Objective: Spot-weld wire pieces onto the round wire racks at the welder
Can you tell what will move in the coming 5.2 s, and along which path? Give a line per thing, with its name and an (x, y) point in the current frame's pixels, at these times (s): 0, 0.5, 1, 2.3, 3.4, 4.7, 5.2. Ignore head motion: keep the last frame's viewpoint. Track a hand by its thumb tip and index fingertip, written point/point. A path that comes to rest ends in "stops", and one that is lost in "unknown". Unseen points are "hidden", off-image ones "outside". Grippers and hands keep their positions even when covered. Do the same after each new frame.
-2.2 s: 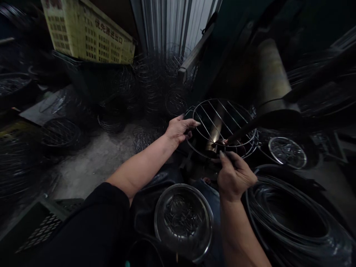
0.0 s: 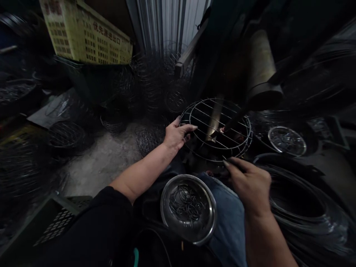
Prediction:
round wire rack: (217, 129) (213, 126) (217, 123) (215, 119) hidden (216, 126) (216, 123)
short bent wire piece: (224, 158) (216, 145) (217, 143) (217, 139) hidden hidden hidden
short bent wire piece: hidden hidden hidden hidden hidden (187, 198) (218, 150)
left hand: (198, 127)/(189, 118) (195, 125)/(186, 117) (196, 124)/(187, 116) (199, 114)/(188, 112) unknown
right hand: (224, 161)/(225, 159) (215, 149)/(216, 149) (219, 149)/(219, 150) (218, 141)/(222, 140) (186, 200)/(182, 199) (191, 202)/(186, 200) (219, 156)/(217, 155)

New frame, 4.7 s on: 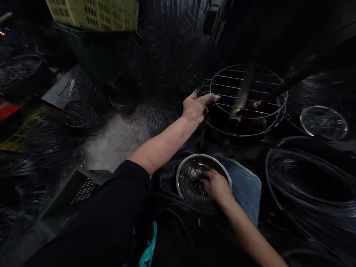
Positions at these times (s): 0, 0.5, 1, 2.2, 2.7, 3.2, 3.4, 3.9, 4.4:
round wire rack: (245, 99) (247, 94) (245, 93) (247, 96) (247, 94) (246, 90) (246, 89) (249, 91) (248, 94)
short bent wire piece: (200, 176) (244, 128) (247, 116) (249, 117) (249, 116) (249, 112) (249, 110) (243, 114) (244, 114)
left hand: (222, 95)/(207, 88) (226, 95)/(213, 90) (224, 93)/(211, 88) (220, 94)/(208, 84) (220, 92)/(210, 84) (222, 86)/(210, 84) stops
right hand: (205, 179)/(198, 178) (246, 134)/(241, 133) (247, 120)/(247, 121) stops

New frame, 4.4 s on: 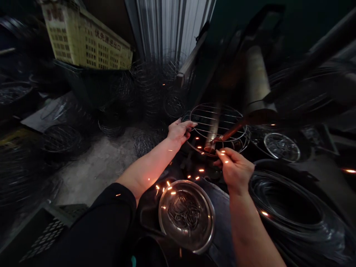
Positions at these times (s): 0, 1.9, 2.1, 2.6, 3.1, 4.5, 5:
round wire rack: (217, 130) (205, 137) (204, 132) (208, 130) (212, 129) stops
short bent wire piece: hidden hidden (187, 211) (218, 152) (217, 148) (218, 143) hidden
left hand: (197, 124)/(188, 121) (184, 128)/(175, 126) (184, 128)/(175, 125) (189, 129)/(179, 127) (191, 127)/(183, 124) (193, 121)/(184, 120) (195, 118)/(188, 120)
right hand: (218, 150)/(218, 150) (192, 206)/(187, 206) (193, 212)/(187, 209) (220, 156)/(218, 154) (219, 151)/(219, 151) (221, 146)/(221, 147) (224, 150)/(226, 149)

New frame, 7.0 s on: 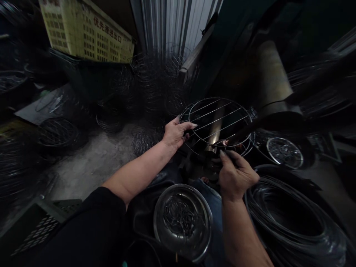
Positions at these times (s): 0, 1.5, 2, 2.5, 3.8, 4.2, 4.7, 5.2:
round wire rack: (218, 128) (218, 135) (213, 142) (211, 146) (208, 149) stops
left hand: (198, 125)/(190, 120) (195, 127)/(185, 121) (183, 143)/(180, 144) (187, 152)/(186, 150) (209, 152)/(198, 148) (208, 156)/(197, 151) (210, 155)/(200, 150) (210, 154)/(201, 152)
right hand: (223, 151)/(223, 151) (229, 166)/(233, 163) (237, 161)/(240, 161) (223, 172)/(228, 166) (231, 162)/(230, 160) (217, 159)/(215, 155) (217, 156)/(216, 150) (218, 154)/(216, 148)

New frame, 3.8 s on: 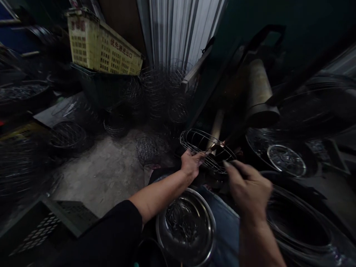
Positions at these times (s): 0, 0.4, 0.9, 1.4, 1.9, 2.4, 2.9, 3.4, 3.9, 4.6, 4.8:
round wire rack: (208, 151) (208, 151) (209, 150) (210, 152) (211, 156) (213, 158) (211, 157) (211, 155) (213, 156) (217, 160) (216, 159)
left hand: (208, 154)/(199, 150) (208, 157)/(198, 153) (209, 156)/(200, 152) (210, 156)/(201, 155) (206, 155)/(202, 154) (204, 151)/(202, 153) (202, 151)/(203, 151) (196, 145)/(199, 153) (201, 151)/(199, 153) (208, 165)/(203, 146) (209, 164)/(204, 146)
right hand: (228, 161)/(228, 160) (216, 159)/(214, 157) (216, 156)/(215, 152) (217, 155)/(216, 150) (256, 165)/(261, 162) (244, 174)/(248, 168) (237, 163)/(245, 159) (229, 155)/(235, 152) unknown

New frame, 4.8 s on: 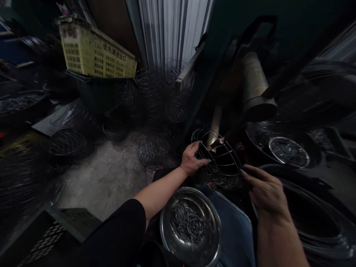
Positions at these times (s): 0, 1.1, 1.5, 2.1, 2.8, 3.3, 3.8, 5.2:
left hand: (210, 162)/(204, 144) (209, 157)/(200, 144) (206, 155)/(198, 145) (205, 154)/(198, 148) (203, 154)/(198, 152) (201, 153)/(198, 156) unknown
right hand: (238, 171)/(243, 166) (235, 156)/(237, 153) (230, 152)/(233, 151) (228, 148)/(231, 146) (231, 148)/(234, 147) (226, 147)/(227, 146) (221, 141)/(224, 143) (236, 160)/(237, 157)

